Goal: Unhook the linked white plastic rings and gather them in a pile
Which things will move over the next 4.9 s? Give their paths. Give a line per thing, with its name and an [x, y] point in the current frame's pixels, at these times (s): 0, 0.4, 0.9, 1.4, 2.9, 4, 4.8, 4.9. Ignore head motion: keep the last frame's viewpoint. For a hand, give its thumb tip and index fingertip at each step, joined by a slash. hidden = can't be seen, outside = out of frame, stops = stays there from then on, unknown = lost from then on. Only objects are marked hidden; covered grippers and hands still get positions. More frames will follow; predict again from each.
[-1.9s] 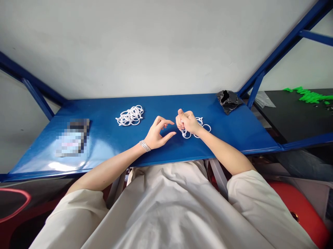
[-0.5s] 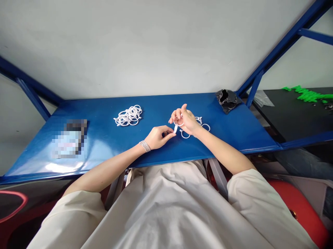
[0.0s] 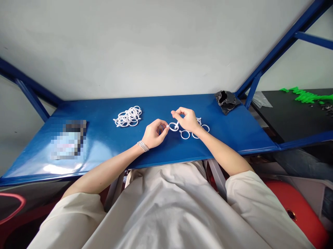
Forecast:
linked pair of white plastic rings: [174, 126] [170, 126] [176, 126] [181, 126] [177, 125] [178, 123] [172, 129] [171, 130]
left hand: [169, 127]/[167, 127] [168, 125]/[166, 125] [169, 128]/[167, 121] [169, 129]/[168, 125] [170, 130]/[169, 129] [172, 132]/[170, 130] [176, 135]/[171, 134] [175, 133]/[171, 134]
right hand: [170, 111]/[176, 119] [163, 133]/[161, 123] [165, 122]/[167, 126] [181, 101]/[181, 126] [173, 108]/[178, 114] [175, 101]/[178, 113] [165, 120]/[171, 120] [165, 121]/[170, 120]

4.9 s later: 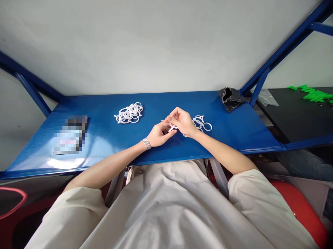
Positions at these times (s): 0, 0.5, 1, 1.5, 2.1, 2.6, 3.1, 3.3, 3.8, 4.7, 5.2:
linked pair of white plastic rings: [173, 127] [168, 123] [163, 122] [130, 106] hidden hidden hidden hidden hidden hidden hidden
white plastic ring: [186, 133] [186, 133] [186, 133] [186, 133] [186, 133] [186, 133] [182, 132] [175, 130] [173, 129] [171, 127] [169, 127]
left hand: [177, 131]/[173, 131] [168, 119]/[168, 124] [167, 117]/[162, 123] [132, 105]/[131, 106] [127, 109]/[126, 108] [127, 107]/[126, 101] [165, 123]/[165, 121] [173, 130]/[171, 128] [171, 125]/[169, 126] stops
right hand: [167, 118]/[172, 117] [166, 117]/[174, 118] [165, 117]/[172, 119] [167, 117]/[172, 119] [200, 119]/[200, 113] [198, 119]/[196, 115] [182, 140]/[182, 131] [177, 138]/[173, 129] [176, 133]/[172, 120] [190, 123]/[188, 123] [188, 121]/[185, 122]

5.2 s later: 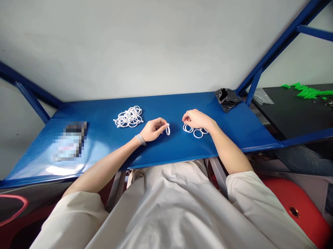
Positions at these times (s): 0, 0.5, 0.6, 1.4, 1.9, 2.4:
white plastic ring: [187, 127] [185, 121] [183, 120] [175, 122] [178, 124] [205, 129]
right hand: [187, 122]/[183, 124] [183, 117]/[179, 117] [182, 116]/[178, 115] [177, 120]/[172, 119] [180, 117]/[176, 116] [190, 106]/[187, 108]

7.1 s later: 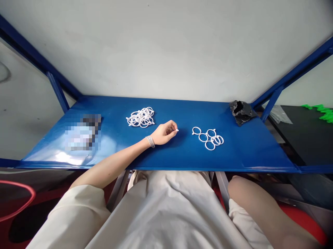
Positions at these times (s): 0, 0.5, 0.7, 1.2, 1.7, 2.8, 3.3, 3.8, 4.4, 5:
white plastic ring: [197, 131] [197, 131] [197, 131] [197, 131] [197, 131] [197, 131] [197, 131] [197, 131] [197, 131] [184, 126]
left hand: [179, 133]/[176, 130] [179, 133]/[176, 130] [179, 132]/[176, 130] [176, 129]/[174, 128] [177, 129]/[174, 126] [176, 130]/[173, 127] [174, 131]/[174, 128] [178, 128]/[175, 123] stops

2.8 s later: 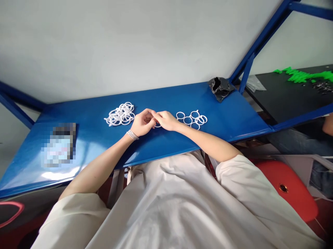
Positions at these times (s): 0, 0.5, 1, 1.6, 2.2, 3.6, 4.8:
white plastic ring: [157, 124] [157, 123] [157, 120] [160, 119] [156, 118] [154, 121] [150, 116]
white plastic ring: [181, 116] [181, 116] [181, 116] [181, 116] [166, 112] [155, 120] [157, 103]
left hand: [158, 119]/[154, 116] [156, 120]/[155, 117] [159, 116]/[156, 112] [160, 117]/[159, 113] [159, 114]/[158, 114] [157, 123]/[154, 127] [154, 114]/[153, 109]
right hand: [148, 110]/[158, 122] [147, 114]/[159, 123] [151, 109]/[158, 117] [174, 105]/[176, 102] [167, 112]/[168, 111] [147, 111]/[161, 120] [156, 98]/[159, 106]

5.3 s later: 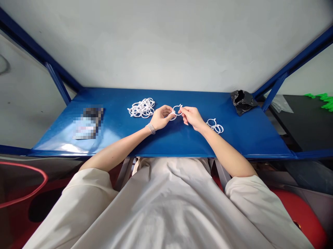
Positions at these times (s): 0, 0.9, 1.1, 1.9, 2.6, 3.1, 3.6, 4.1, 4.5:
white plastic ring: [177, 110] [180, 110] [182, 109] [180, 122] [173, 116] [178, 120] [172, 124] [171, 119] [170, 119]
left hand: [177, 115]/[173, 113] [176, 114]/[171, 112] [176, 113]/[171, 113] [177, 114]/[170, 111] [168, 105]/[164, 104] [178, 116]/[176, 112] [176, 113]/[174, 113] [179, 119]/[178, 113] [180, 120]/[178, 117]
right hand: [176, 105]/[179, 113] [175, 106]/[182, 113] [176, 106]/[182, 114] [171, 117]/[173, 117] [173, 117]/[174, 111] [173, 116]/[176, 111] [173, 115]/[176, 113] [174, 112]/[177, 114] [177, 111]/[177, 115]

